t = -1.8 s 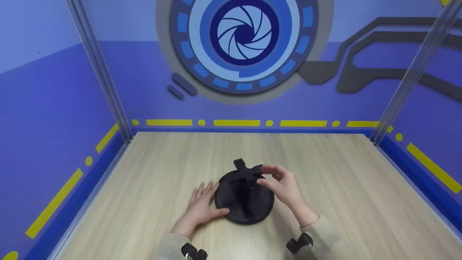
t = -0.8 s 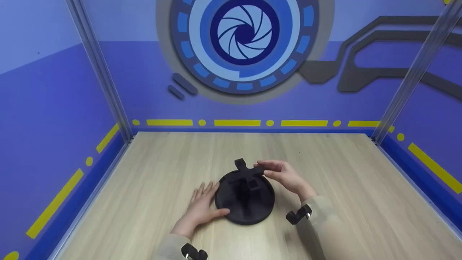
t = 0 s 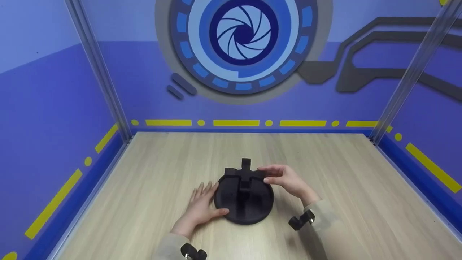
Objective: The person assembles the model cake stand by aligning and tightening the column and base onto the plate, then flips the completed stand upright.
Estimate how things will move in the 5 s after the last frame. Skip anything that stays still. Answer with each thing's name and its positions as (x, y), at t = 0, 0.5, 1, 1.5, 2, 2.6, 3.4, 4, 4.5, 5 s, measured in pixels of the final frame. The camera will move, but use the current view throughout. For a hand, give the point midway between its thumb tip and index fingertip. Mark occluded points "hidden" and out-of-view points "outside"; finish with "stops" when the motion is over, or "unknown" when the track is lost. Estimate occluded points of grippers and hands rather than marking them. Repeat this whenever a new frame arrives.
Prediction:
right hand: (263, 177) (262, 181) (259, 184) (256, 186) (252, 188) (266, 168) (262, 171) (263, 176) (262, 179) (261, 181)

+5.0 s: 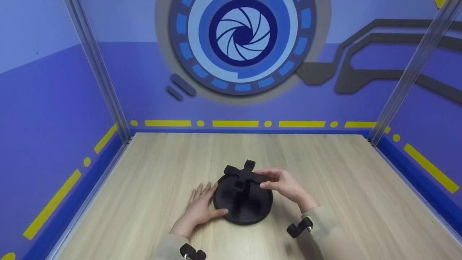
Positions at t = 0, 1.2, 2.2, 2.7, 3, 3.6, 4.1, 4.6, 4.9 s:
right hand: (260, 181) (257, 186) (254, 188) (266, 171) (264, 168) (262, 171) (263, 177) (261, 181) (259, 184)

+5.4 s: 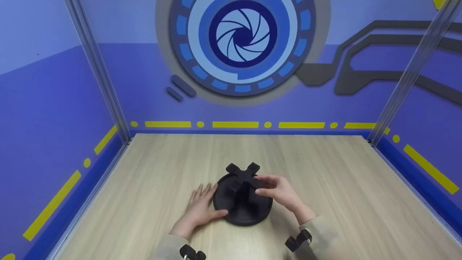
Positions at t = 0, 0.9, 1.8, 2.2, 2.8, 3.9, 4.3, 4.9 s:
right hand: (257, 187) (259, 184) (261, 170) (261, 172) (264, 177) (258, 188) (253, 190) (249, 192)

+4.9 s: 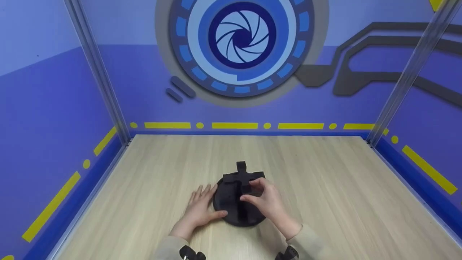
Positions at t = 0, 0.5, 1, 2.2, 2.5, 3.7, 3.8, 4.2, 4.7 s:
right hand: (248, 193) (262, 177) (263, 174) (261, 184) (258, 187) stops

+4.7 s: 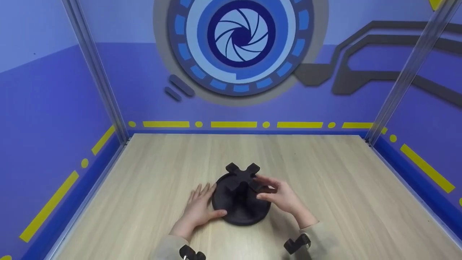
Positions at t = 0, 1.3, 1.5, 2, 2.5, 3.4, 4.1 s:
black cross-shaped base with column: (243, 176) (243, 176) (244, 176) (242, 171) (248, 158) (243, 151) hidden
round black plate: (241, 200) (241, 200) (242, 200) (242, 197) (247, 188) (245, 177) hidden
left hand: (223, 200) (223, 203) (223, 203) (223, 200) (224, 189) (221, 179) unknown
right hand: (259, 187) (268, 202) (268, 202) (269, 197) (275, 189) (277, 181) unknown

